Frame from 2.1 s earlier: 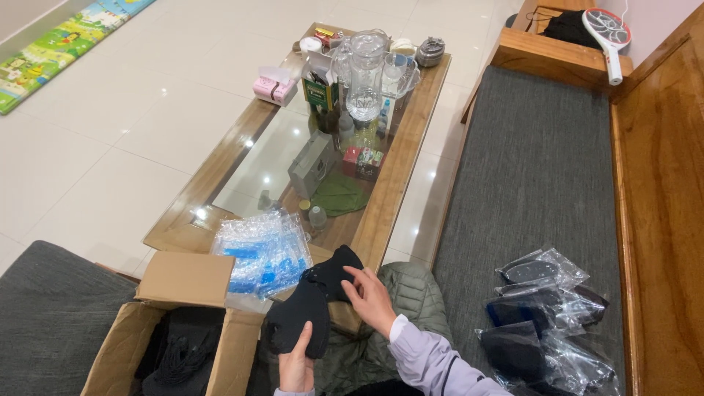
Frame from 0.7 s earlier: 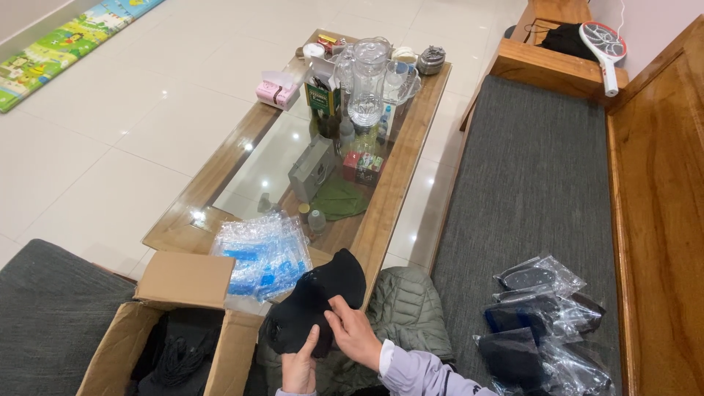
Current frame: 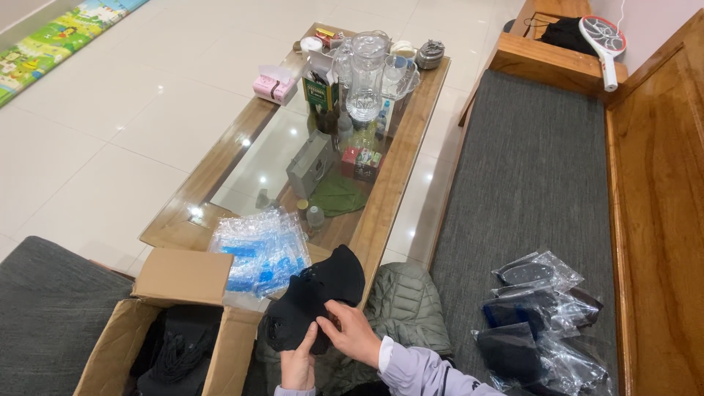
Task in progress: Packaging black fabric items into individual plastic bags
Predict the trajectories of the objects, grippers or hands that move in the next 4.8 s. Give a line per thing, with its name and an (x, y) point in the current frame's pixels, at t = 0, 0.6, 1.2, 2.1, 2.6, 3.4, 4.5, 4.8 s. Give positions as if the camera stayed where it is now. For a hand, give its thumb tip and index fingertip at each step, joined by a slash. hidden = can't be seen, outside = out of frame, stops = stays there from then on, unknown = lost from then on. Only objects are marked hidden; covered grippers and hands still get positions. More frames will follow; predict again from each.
stack of black fabric masks: (294, 326) (293, 327) (293, 326) (295, 328) (272, 335) (285, 329) (303, 326) (305, 329)
black fabric mask: (296, 320) (294, 322) (294, 321) (299, 319) (327, 271) (330, 275) stops
black fabric mask: hidden hidden hidden hidden (272, 333) (285, 328) (305, 324) (306, 327)
left hand: (315, 323)/(309, 327) (316, 325)/(308, 316) (316, 325)/(303, 314) (316, 328)/(298, 313) (286, 337)/(266, 329) (298, 332)/(279, 325) (314, 323)/(299, 315) (319, 324)/(301, 313)
right hand: (318, 318)/(336, 323) (319, 318)/(337, 324) (319, 319)/(336, 325) (324, 314)/(324, 315) (343, 281)/(351, 291) (350, 282)/(351, 263) (330, 292)/(324, 279) (323, 300)/(321, 282)

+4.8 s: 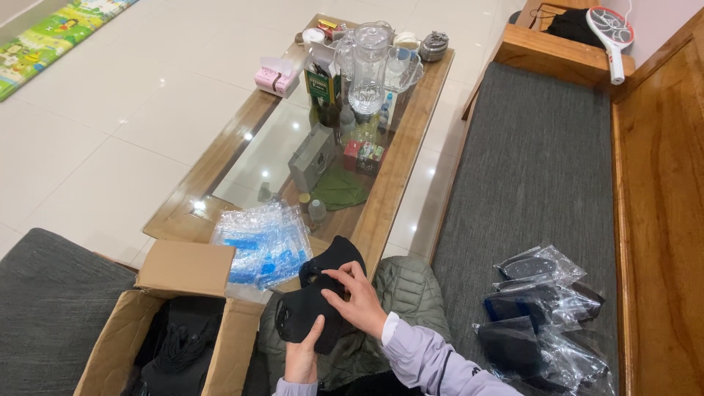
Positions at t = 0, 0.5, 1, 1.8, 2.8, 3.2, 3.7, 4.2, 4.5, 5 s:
stack of black fabric masks: (307, 319) (290, 317) (290, 321) (283, 316) (294, 313) (297, 311) (301, 311) (312, 313) (314, 315) (293, 314)
black fabric mask: (308, 317) (292, 312) (294, 297) (330, 260) (340, 257) stops
black fabric mask: hidden hidden hidden (283, 315) (294, 312) (297, 310) (301, 310) (312, 311) (314, 313) (294, 311)
left hand: (320, 314)/(302, 303) (306, 316)/(286, 305) (312, 323)/(293, 306) (298, 321)/(289, 318) (308, 315)/(296, 311) (308, 312)/(296, 307) (313, 314)/(293, 341) (325, 317)/(307, 301) (327, 321)/(308, 303) (310, 313)/(303, 311)
right hand: (325, 290)/(323, 273) (315, 317)/(320, 311) (324, 307)/(324, 307) (356, 272)/(357, 263) (345, 281)/(345, 262) (346, 281)/(346, 261) (344, 274)/(341, 259) (332, 283)/(328, 267) (332, 284)/(334, 282) (321, 317)/(324, 314)

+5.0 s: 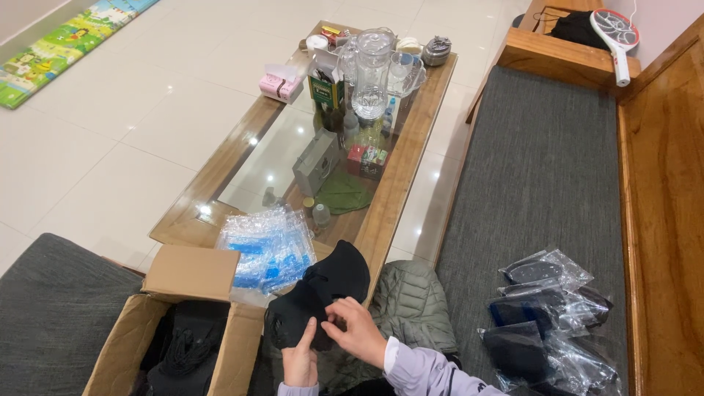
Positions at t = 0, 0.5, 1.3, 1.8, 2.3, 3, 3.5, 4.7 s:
stack of black fabric masks: (296, 320) (284, 327) (282, 326) (303, 321) (312, 331) (306, 334) (307, 318) (303, 322)
black fabric mask: (297, 317) (315, 283) (336, 273) stops
black fabric mask: hidden hidden (282, 323) (303, 319) (312, 331) (306, 333) (308, 319) (307, 316)
left hand: (313, 319)/(306, 317) (299, 325)/(282, 317) (294, 330)/(275, 320) (312, 330)/(300, 315) (317, 338)/(332, 328) (316, 341)/(327, 333) (319, 323)/(324, 313) (323, 327)/(317, 313)
right hand: (323, 323)/(326, 320) (339, 291)/(345, 295) (356, 279)/(363, 268) (348, 286)/(351, 262) (347, 285)/(349, 262) (345, 283)/(348, 260) (346, 288)/(343, 274) (333, 315)/(331, 310)

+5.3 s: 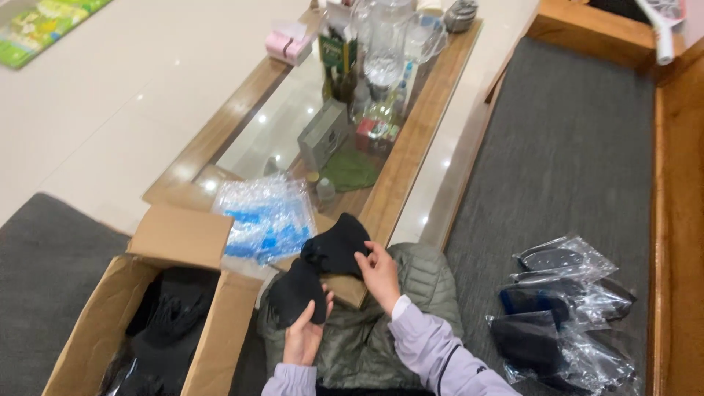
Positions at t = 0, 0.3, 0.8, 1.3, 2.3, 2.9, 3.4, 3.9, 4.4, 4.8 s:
black fabric mask: (296, 294) (294, 295) (298, 295) (299, 295) (299, 297) (301, 296) (303, 294) (303, 291) (314, 277) (337, 248)
right hand: (357, 254)/(363, 245) (359, 255)/(364, 237) (358, 255)/(360, 240) (359, 256)/(360, 240) (360, 257)/(361, 241) (360, 256)/(361, 241) (328, 299)/(330, 292) (331, 298)/(331, 292) (342, 272)/(340, 268) (360, 254)/(362, 252)

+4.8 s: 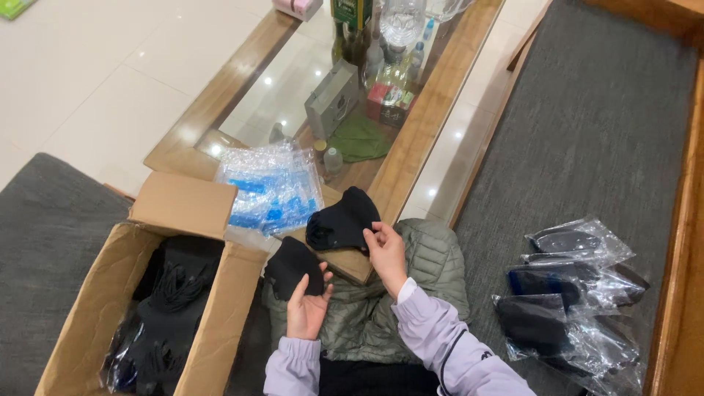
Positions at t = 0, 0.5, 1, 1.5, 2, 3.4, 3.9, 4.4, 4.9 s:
stack of black fabric masks: (294, 270) (304, 269) (303, 270) (301, 272) (312, 275) (279, 283) (290, 281) (298, 279) (300, 277)
black fabric mask: (294, 268) (305, 268) (304, 269) (303, 272) (317, 272) (342, 223) (346, 221) stops
black fabric mask: hidden hidden hidden hidden hidden (279, 282) (290, 280) (298, 278) (300, 276)
left hand: (307, 276)/(316, 264) (324, 276)/(329, 269) (325, 276)/(332, 271) (325, 277)/(328, 278) (332, 284)/(318, 266) (300, 284)/(295, 296) (310, 283)/(307, 293) (323, 282)/(318, 279) (319, 278)/(301, 268)
right hand: (366, 229)/(369, 227) (362, 234)/(366, 215) (362, 235)/(366, 216) (360, 240)/(365, 218) (339, 269)/(351, 278) (359, 224)/(365, 224) (364, 225)/(374, 207) (363, 227)/(367, 209) (363, 226)/(367, 208)

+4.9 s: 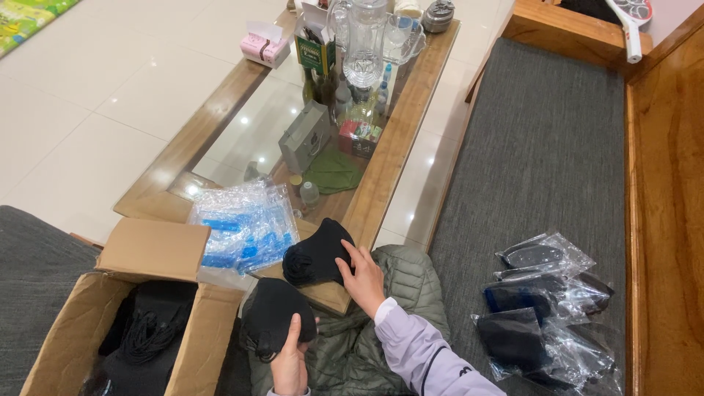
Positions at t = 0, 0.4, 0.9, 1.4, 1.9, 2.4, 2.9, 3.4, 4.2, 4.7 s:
black fabric mask: (278, 315) (283, 314) (282, 314) (282, 314) (291, 302) (316, 258) stops
left hand: (297, 316)/(279, 306) (301, 316)/(279, 306) (302, 317)/(285, 305) (303, 318)/(296, 311) (314, 323)/(300, 306) (287, 323)/(280, 315) (292, 324)/(279, 313) (301, 321)/(297, 310) (303, 321)/(277, 309) (304, 321)/(286, 311)
right hand: (339, 259)/(342, 240) (339, 260)/(342, 241) (312, 307)/(306, 291) (308, 316)/(310, 311) (322, 297)/(320, 292) (337, 261)/(340, 260) (344, 261)/(350, 251) (339, 266)/(341, 249) (318, 296)/(315, 283) (310, 314)/(307, 296)

